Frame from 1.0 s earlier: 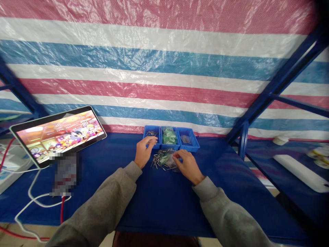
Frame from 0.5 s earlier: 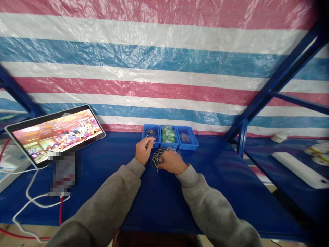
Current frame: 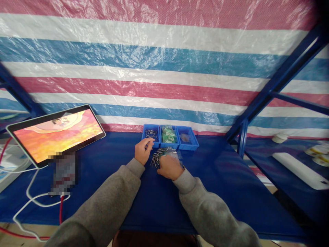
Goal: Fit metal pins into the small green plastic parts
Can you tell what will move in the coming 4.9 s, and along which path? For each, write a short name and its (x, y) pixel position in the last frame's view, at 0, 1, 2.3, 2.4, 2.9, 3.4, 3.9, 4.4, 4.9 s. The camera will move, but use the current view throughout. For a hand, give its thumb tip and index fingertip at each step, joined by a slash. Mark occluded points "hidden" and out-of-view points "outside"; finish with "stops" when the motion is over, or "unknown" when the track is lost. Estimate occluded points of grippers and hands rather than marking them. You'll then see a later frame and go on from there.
thin metal pin: hidden (163, 150) (162, 146) (162, 146) (162, 146) (162, 146) (162, 146) stops
left hand: (153, 142)/(155, 141) (161, 151)/(162, 149) (159, 148)/(160, 146) stops
right hand: (160, 170)/(161, 166) (166, 153)/(166, 155) (166, 146)/(165, 147) (166, 146)/(165, 146) (167, 147)/(165, 147) (167, 147)/(165, 147) (167, 147)/(165, 148) (167, 147)/(165, 148) (169, 145)/(169, 152)

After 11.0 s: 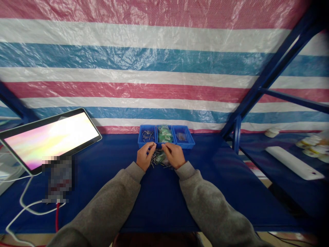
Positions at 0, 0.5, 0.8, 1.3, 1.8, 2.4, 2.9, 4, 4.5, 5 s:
left hand: (155, 148)/(156, 146) (156, 148)/(156, 147) (156, 149)/(157, 146) (155, 148)/(153, 156) (149, 136)/(149, 132) (153, 153)/(152, 153) (152, 153)/(151, 154) (157, 147)/(158, 147) (157, 149)/(158, 149) (157, 149)/(157, 155)

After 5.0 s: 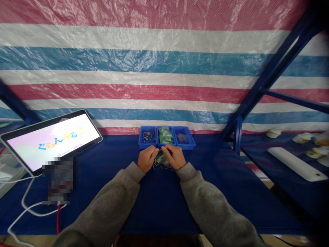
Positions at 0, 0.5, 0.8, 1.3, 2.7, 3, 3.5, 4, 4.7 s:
left hand: (157, 151)/(158, 156) (158, 151)/(160, 153) (156, 150)/(156, 158) (158, 150)/(159, 149) (159, 153)/(162, 149) (158, 150)/(158, 150) (158, 151)/(160, 150) (159, 152)/(162, 150) (157, 150)/(159, 145)

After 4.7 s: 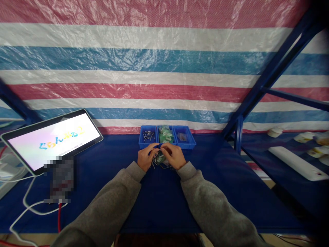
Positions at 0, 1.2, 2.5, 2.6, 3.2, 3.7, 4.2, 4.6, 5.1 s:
thin metal pin: (159, 148) (160, 149) (160, 148) (160, 148) (159, 149) (161, 149) (150, 133) hidden hidden
left hand: (157, 150)/(159, 145) (157, 150)/(159, 151) (157, 149)/(159, 149) (157, 149)/(159, 149) (157, 150)/(158, 148) (158, 151)/(159, 153) (151, 135)/(147, 141) (154, 151)/(153, 151) (154, 161)/(153, 159)
right hand: (162, 149)/(161, 150) (164, 148)/(162, 148) (164, 146)/(165, 153) (165, 146)/(165, 153) (163, 149)/(161, 152) (165, 146)/(167, 155) (164, 146)/(167, 155) (160, 158)/(163, 158) (159, 158)/(162, 159)

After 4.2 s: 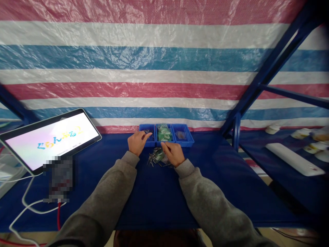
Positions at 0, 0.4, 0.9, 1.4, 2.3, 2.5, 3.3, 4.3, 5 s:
left hand: (149, 134)/(145, 139) (152, 150)/(152, 150) (152, 160)/(152, 158) (151, 159)/(151, 159) (152, 152)/(151, 153) (153, 147)/(153, 149) (157, 148)/(158, 150) stops
right hand: (162, 145)/(165, 153) (159, 156)/(161, 156) (158, 157)/(161, 158) (157, 158)/(160, 159) (157, 152)/(159, 153) (160, 147)/(159, 148) (162, 145)/(165, 153) (163, 145)/(164, 152) (162, 146)/(161, 149)

